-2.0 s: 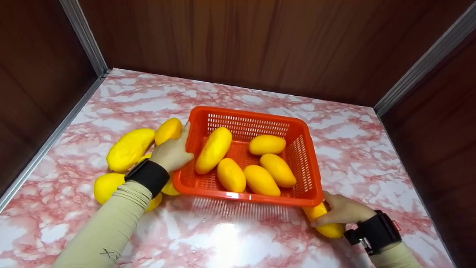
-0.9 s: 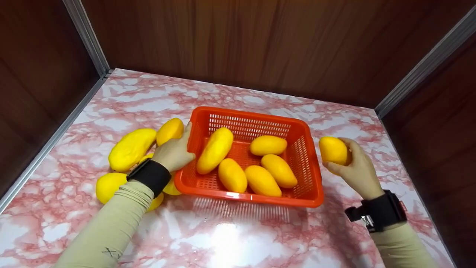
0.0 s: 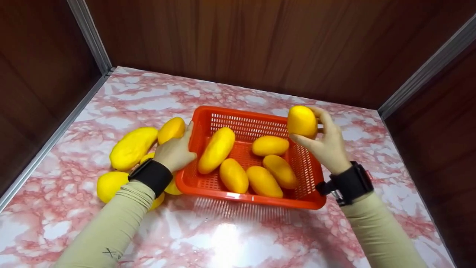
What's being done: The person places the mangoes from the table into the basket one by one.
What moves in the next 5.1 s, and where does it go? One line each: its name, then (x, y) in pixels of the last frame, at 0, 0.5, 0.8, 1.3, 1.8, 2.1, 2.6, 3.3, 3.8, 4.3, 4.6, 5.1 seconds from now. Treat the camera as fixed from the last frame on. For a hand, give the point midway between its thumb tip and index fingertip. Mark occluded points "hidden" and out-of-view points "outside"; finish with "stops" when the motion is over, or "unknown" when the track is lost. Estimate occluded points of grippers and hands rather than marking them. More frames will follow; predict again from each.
small orange-yellow mango: (302, 122) (277, 123) (272, 128) (254, 139) (251, 141) (249, 142) (246, 144) (244, 149) (245, 149) stops
right hand: (302, 119) (278, 120) (272, 123) (256, 131) (252, 134) (252, 134) (249, 137) (249, 145) (249, 144) (258, 130) (277, 125) (301, 131)

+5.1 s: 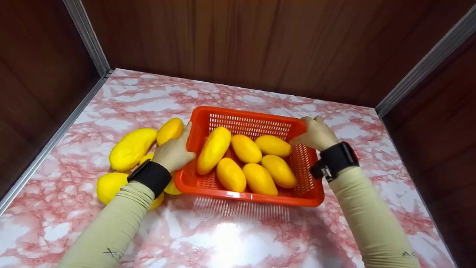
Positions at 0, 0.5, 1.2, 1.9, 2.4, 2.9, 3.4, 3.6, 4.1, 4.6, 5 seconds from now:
large smooth yellow mango: (119, 190) (119, 190) (119, 190) (119, 190) (119, 190) (139, 198) (142, 199) (143, 198) (145, 185) (155, 173) (170, 169)
left hand: (195, 134) (196, 133) (198, 132) (168, 167) (152, 193) (150, 198) (148, 196) (149, 194) (150, 181) (160, 169) (175, 167)
right hand: (298, 129) (311, 138) stops

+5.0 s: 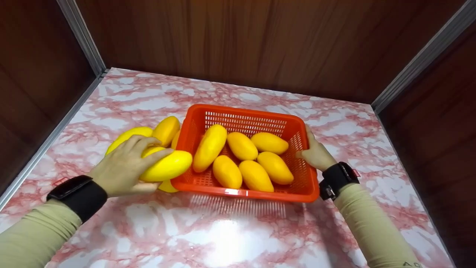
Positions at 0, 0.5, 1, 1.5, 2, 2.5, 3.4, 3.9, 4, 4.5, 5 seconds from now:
large smooth yellow mango: (163, 165) (188, 161) (209, 163) (218, 166) (219, 168) (221, 168) (218, 171) stops
left hand: (170, 164) (192, 159) (212, 162) (224, 164) (227, 167) (229, 167) (223, 164) (204, 150) (200, 148) (180, 143) (172, 152)

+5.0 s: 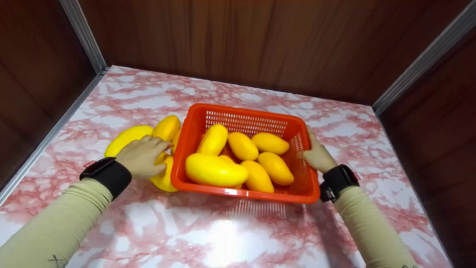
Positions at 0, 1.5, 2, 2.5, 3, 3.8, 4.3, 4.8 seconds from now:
large plump yellow mango: (163, 171) (161, 174) (160, 170) (159, 168) (156, 165) (157, 153) (176, 142) (191, 141)
left hand: (173, 152) (170, 165) (166, 159) (165, 160) (162, 160) (158, 149) (176, 140) (191, 138)

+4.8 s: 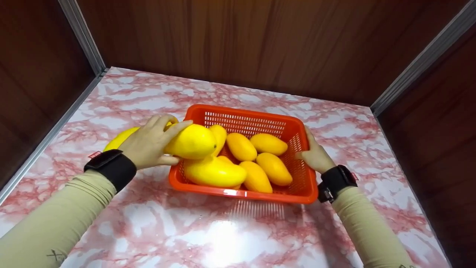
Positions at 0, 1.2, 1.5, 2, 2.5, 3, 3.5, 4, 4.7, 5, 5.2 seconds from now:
large plump yellow mango: (189, 141) (217, 142) (224, 145) (230, 148) stops
large wrinkled yellow mango: (120, 139) (120, 139) (120, 139) (120, 139) (120, 139) (120, 139) (120, 139) (120, 139) (130, 144) stops
left hand: (190, 139) (220, 137) (223, 139) (225, 140) (215, 131) (175, 120) (154, 121) (144, 125) (138, 137) stops

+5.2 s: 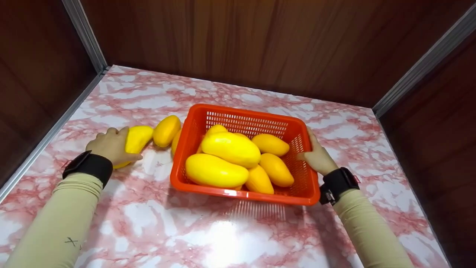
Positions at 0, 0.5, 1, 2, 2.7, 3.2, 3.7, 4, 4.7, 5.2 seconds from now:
large wrinkled yellow mango: (132, 144) (132, 144) (131, 144) (128, 143) (128, 143) (131, 131) (144, 121) (158, 115) (185, 108) (202, 110)
left hand: (139, 140) (134, 142) (132, 141) (131, 141) (129, 141) (134, 131) (143, 122) (155, 114) (180, 107) (198, 107)

